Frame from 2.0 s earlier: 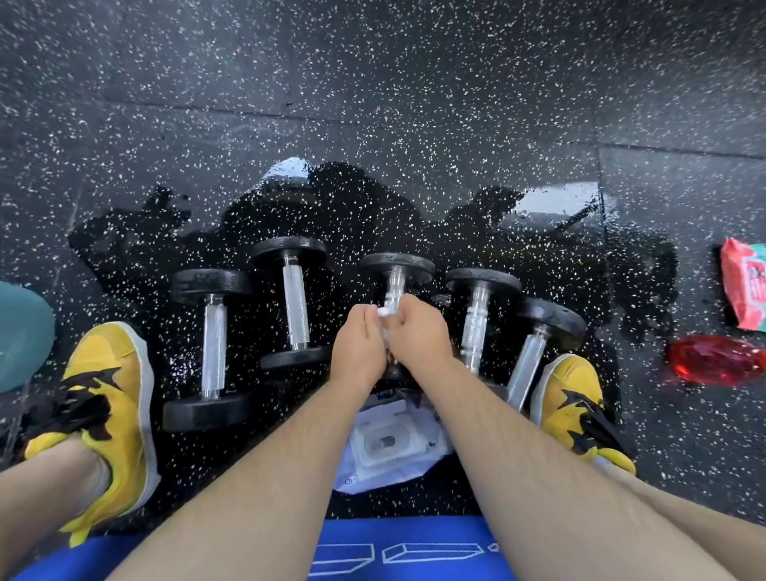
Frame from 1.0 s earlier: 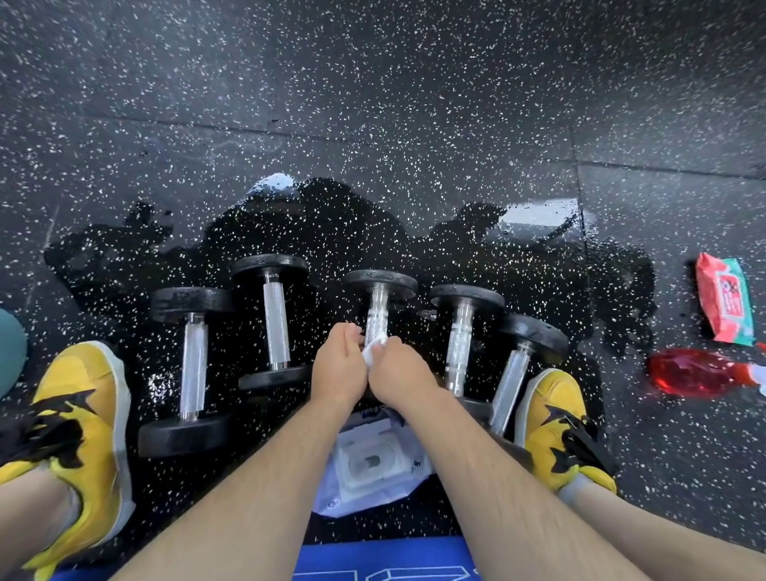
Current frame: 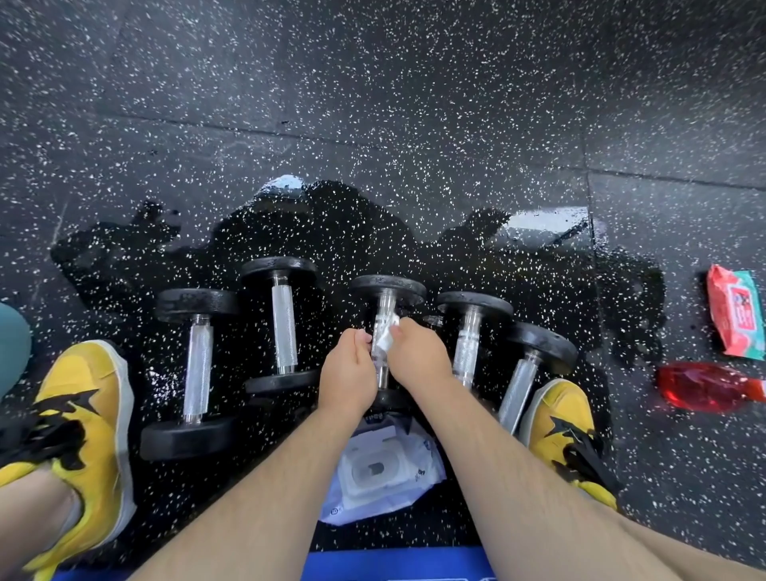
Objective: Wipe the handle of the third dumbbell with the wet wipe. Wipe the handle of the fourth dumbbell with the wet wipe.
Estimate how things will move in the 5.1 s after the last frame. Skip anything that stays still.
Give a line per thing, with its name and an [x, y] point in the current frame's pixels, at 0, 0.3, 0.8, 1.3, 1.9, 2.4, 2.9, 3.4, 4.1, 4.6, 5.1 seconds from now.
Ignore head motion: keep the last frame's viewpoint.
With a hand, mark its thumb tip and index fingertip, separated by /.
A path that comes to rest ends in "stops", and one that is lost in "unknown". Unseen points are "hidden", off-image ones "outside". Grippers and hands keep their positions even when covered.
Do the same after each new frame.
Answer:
white wet wipe: [384, 338] [374, 340] [371, 338] [379, 355] [380, 310] [393, 310] [376, 307] [389, 313] [393, 310] [391, 334] [387, 359]
left hand: [357, 335]/[373, 345] [356, 335]/[364, 357] [352, 332]/[363, 345] [351, 339]/[363, 347] [353, 336]/[365, 347] [351, 339]/[365, 349] [356, 333]/[369, 340] [387, 324]/[392, 338] [397, 304]/[387, 317] [396, 349]/[371, 342] [384, 353]/[385, 365]
right hand: [399, 335]/[398, 342] [384, 322]/[392, 348] [376, 343]/[384, 352] [386, 341]/[398, 352] [387, 303]/[387, 311] [402, 317]/[399, 314] [384, 302]/[388, 315] [407, 314]/[398, 308] [410, 332]/[393, 318] [415, 325]/[405, 323] [423, 325]/[408, 326]

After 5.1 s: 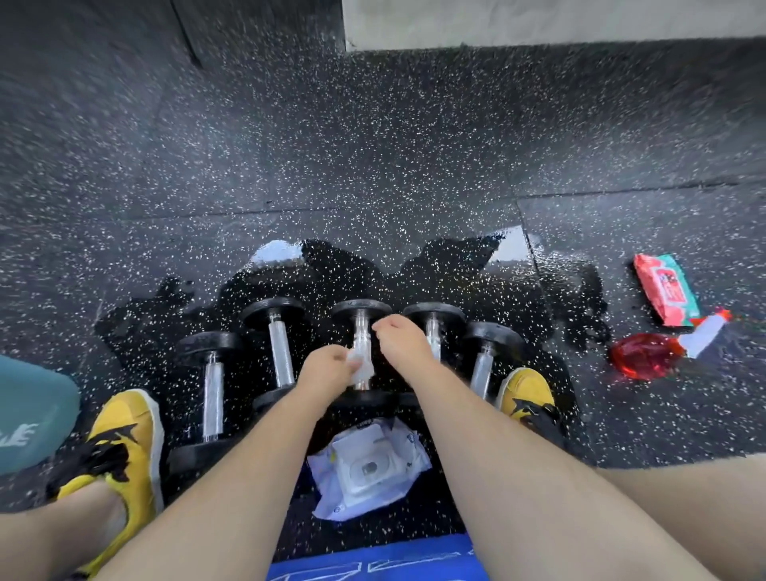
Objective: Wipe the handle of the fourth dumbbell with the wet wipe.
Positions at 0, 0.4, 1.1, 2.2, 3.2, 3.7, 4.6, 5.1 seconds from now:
white wet wipe: [359, 363] [340, 386] [336, 427] [321, 404] [313, 400] [353, 366] [361, 331] [361, 332]
left hand: [356, 359]/[357, 367] [345, 361]/[355, 372] [324, 408]/[325, 408] [305, 419]/[314, 381] [300, 388]/[302, 383] [333, 373]/[337, 363] [365, 326]/[361, 344] [365, 333]/[358, 341]
right hand: [382, 330]/[372, 334] [356, 366]/[356, 356] [373, 421]/[367, 402] [365, 371]/[354, 377] [348, 403]/[344, 370] [381, 380]/[379, 373] [385, 351]/[384, 337] [381, 351]/[377, 341]

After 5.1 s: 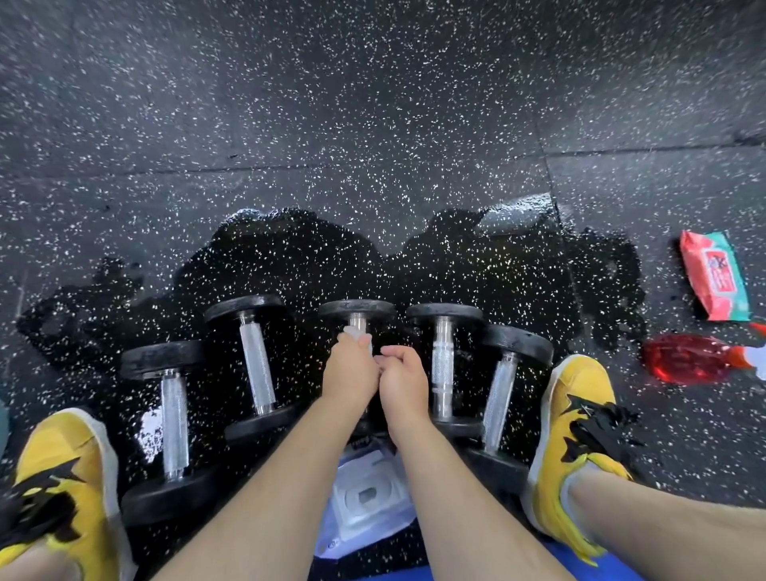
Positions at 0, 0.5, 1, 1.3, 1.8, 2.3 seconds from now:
white wet wipe: [357, 337] [359, 323] [351, 342] [349, 345] [338, 338] [345, 327]
left hand: [362, 338]/[353, 343] [344, 330]/[355, 351] [330, 359]/[345, 362] [336, 356]/[351, 353] [320, 358]/[332, 355] [337, 345]/[352, 337]
right hand: [383, 364]/[378, 351] [359, 332]/[339, 337] [365, 351]/[353, 359] [359, 335]/[345, 348] [342, 325]/[354, 341] [354, 334]/[355, 360]

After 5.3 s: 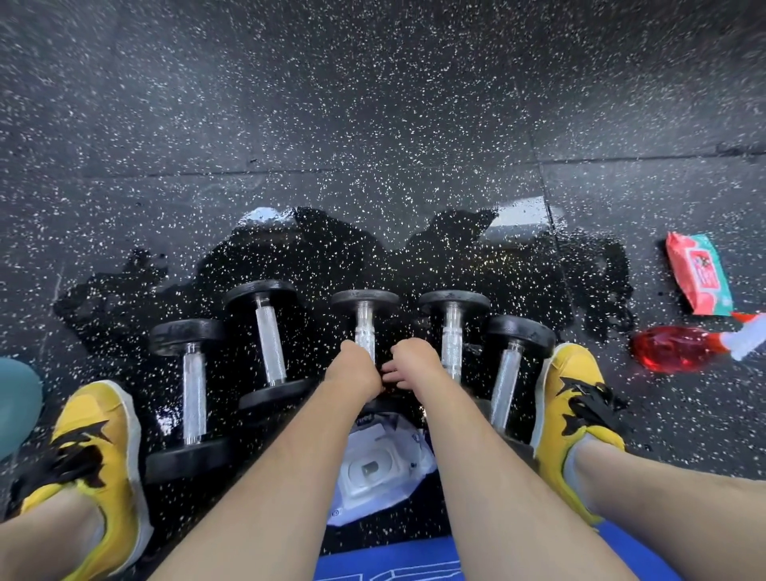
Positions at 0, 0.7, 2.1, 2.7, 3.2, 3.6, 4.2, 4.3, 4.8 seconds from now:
white wet wipe: [369, 362] [417, 372] [428, 327] [424, 326] [426, 320] [431, 315] [436, 315] [436, 324] [434, 313]
left hand: [377, 386]/[351, 360] [403, 361]/[406, 337] [437, 331]/[444, 342] [422, 338]/[432, 350] [428, 346]/[429, 357] [426, 323]/[433, 334] [431, 318]/[440, 326] [432, 312]/[439, 319] [430, 322]/[427, 340]
right hand: [398, 356]/[392, 358] [442, 353]/[431, 353] [437, 319]/[437, 339] [431, 309]/[426, 322] [430, 314]/[434, 332] [446, 327]/[440, 345] [443, 317]/[441, 317] [443, 320]/[441, 320] [447, 321]/[440, 326]

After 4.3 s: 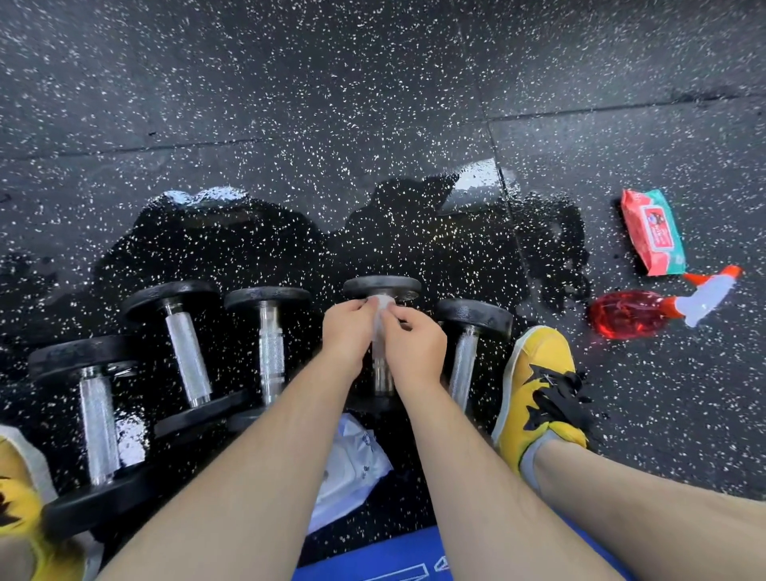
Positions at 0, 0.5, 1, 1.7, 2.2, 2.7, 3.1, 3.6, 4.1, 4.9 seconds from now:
white wet wipe: [381, 314] [376, 303] [375, 325] [366, 323] [362, 322] [374, 345] [364, 340] [367, 331] [358, 351] [365, 353]
left hand: [375, 301]/[384, 308] [373, 313]/[369, 335] [366, 329]/[362, 349] [354, 318]/[359, 328] [352, 312]/[359, 319] [353, 339]/[366, 343] [350, 342]/[365, 333] [334, 343]/[344, 337] [335, 347]/[347, 349] [333, 348]/[343, 351]
right hand: [387, 310]/[385, 309] [391, 310]/[384, 316] [382, 325]/[380, 334] [375, 324]/[377, 336] [371, 319]/[362, 321] [394, 341]/[384, 335] [376, 333]/[370, 324] [380, 316]/[368, 316] [372, 355]/[369, 358] [373, 352]/[355, 351]

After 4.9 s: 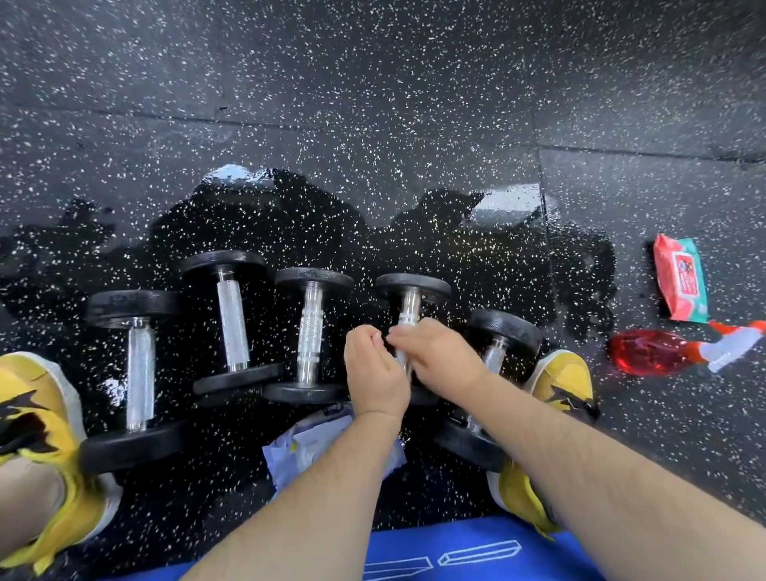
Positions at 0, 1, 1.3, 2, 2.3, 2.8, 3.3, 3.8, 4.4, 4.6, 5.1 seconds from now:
white wet wipe: [401, 347] [410, 334] [410, 334] [400, 335] [393, 348] [409, 351] [414, 346] [414, 336] [402, 345] [407, 357] [413, 369]
left hand: [372, 337]/[381, 342] [374, 336]/[384, 343] [374, 337]/[384, 342] [374, 341]/[384, 343] [377, 339]/[387, 346] [375, 341]/[382, 343] [381, 341]/[389, 346] [379, 345]/[388, 348] [387, 340]/[398, 349] [389, 342]/[396, 349] [379, 344]/[386, 343]
right hand: [410, 347]/[390, 344] [423, 329]/[416, 330] [421, 326]/[415, 327] [405, 319]/[404, 317] [400, 342]/[401, 348] [424, 357]/[422, 358] [428, 355]/[417, 347] [427, 342]/[420, 340] [404, 333]/[406, 342] [405, 341]/[400, 348] [430, 370]/[408, 376]

